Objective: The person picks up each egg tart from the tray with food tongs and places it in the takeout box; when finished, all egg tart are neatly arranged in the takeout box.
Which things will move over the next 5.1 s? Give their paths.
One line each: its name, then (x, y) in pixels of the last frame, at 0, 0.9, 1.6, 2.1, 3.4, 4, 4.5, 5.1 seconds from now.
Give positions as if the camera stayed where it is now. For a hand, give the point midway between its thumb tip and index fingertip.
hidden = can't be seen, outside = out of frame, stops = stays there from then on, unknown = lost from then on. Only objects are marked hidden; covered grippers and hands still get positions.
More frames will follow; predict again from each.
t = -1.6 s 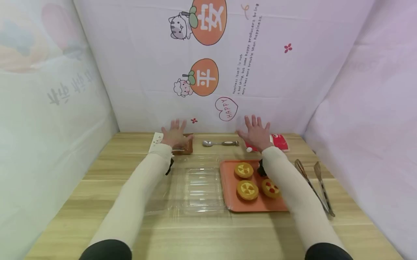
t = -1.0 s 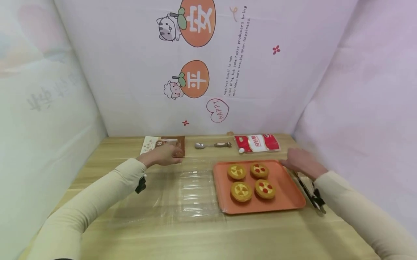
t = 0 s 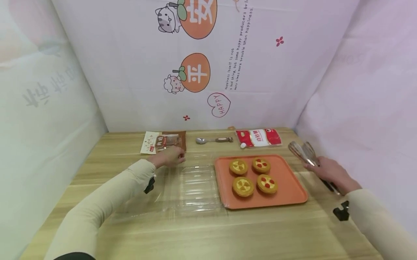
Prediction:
metal food tongs: (315, 168) (303, 179) (297, 180) (281, 164) (210, 180) (208, 179) (240, 157) (296, 165)
egg tart with red topping: (267, 184) (267, 184) (267, 183) (253, 168) (187, 194) stops
right hand: (313, 166) (302, 182) (297, 182) (281, 168) (213, 182) (212, 181) (242, 160) (296, 166)

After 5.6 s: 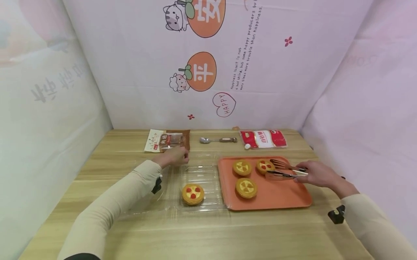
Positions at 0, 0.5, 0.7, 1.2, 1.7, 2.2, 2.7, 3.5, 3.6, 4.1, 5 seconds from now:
metal food tongs: (298, 172) (296, 171) (295, 166) (260, 158) (237, 167) (231, 167) (229, 170) (256, 162) (264, 165) (284, 189) (278, 190)
egg tart with red topping: (265, 167) (265, 167) (265, 160) (229, 160) (211, 176) (211, 181) (210, 184) stops
right hand: (298, 174) (294, 173) (294, 169) (262, 161) (241, 170) (236, 171) (233, 174) (258, 165) (265, 169) (285, 190) (279, 192)

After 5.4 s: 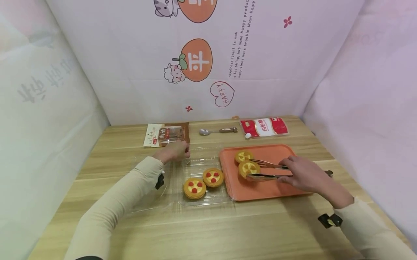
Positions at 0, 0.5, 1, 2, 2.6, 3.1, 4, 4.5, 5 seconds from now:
metal food tongs: (281, 172) (259, 152) (223, 154) (220, 158) (263, 146) (284, 151) (273, 153) (255, 147) (236, 143)
egg tart with yellow topping: (249, 170) (226, 153) (197, 161) (194, 169) stops
egg tart with yellow topping: (244, 157) (244, 157) (244, 157) (244, 157) (244, 157) (244, 157) (242, 157) (223, 150) (211, 154)
right hand: (283, 174) (260, 155) (227, 156) (222, 159) (263, 148) (285, 153) (274, 155) (257, 148) (240, 148)

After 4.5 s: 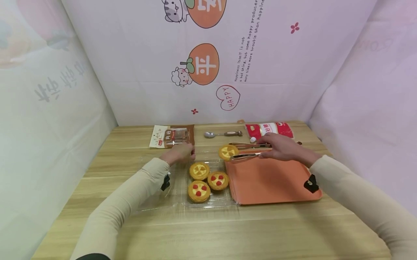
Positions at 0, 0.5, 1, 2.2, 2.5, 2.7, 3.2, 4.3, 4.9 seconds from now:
metal food tongs: (261, 150) (242, 146) (234, 147) (255, 138) (296, 145) (321, 159) (318, 170) stops
egg tart with yellow topping: (228, 152) (216, 157) (215, 159) (215, 163) stops
left hand: (197, 157) (197, 157) (196, 157) (197, 157) (197, 158) (197, 158) (197, 158) (167, 145) (141, 159)
right hand: (262, 151) (245, 151) (240, 149) (261, 142) (300, 148) (317, 158) (319, 170) (273, 152) (236, 171)

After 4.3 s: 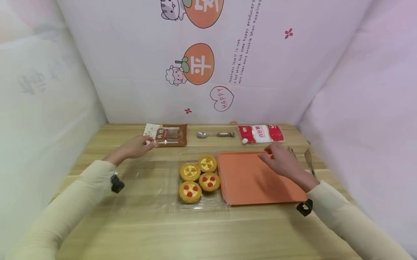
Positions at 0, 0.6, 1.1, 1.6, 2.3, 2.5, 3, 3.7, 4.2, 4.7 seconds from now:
clear plastic hinged takeout box: (175, 183) (173, 185) (176, 179) (194, 175) (203, 177) (203, 177) (204, 177) (203, 177) (202, 178) hidden
left hand: (159, 144) (131, 158) (132, 148) (182, 148) (205, 169) stops
right hand: (265, 153) (229, 171) (232, 172) (232, 172) (228, 152) (225, 152) (225, 152) (231, 175) (236, 202) unknown

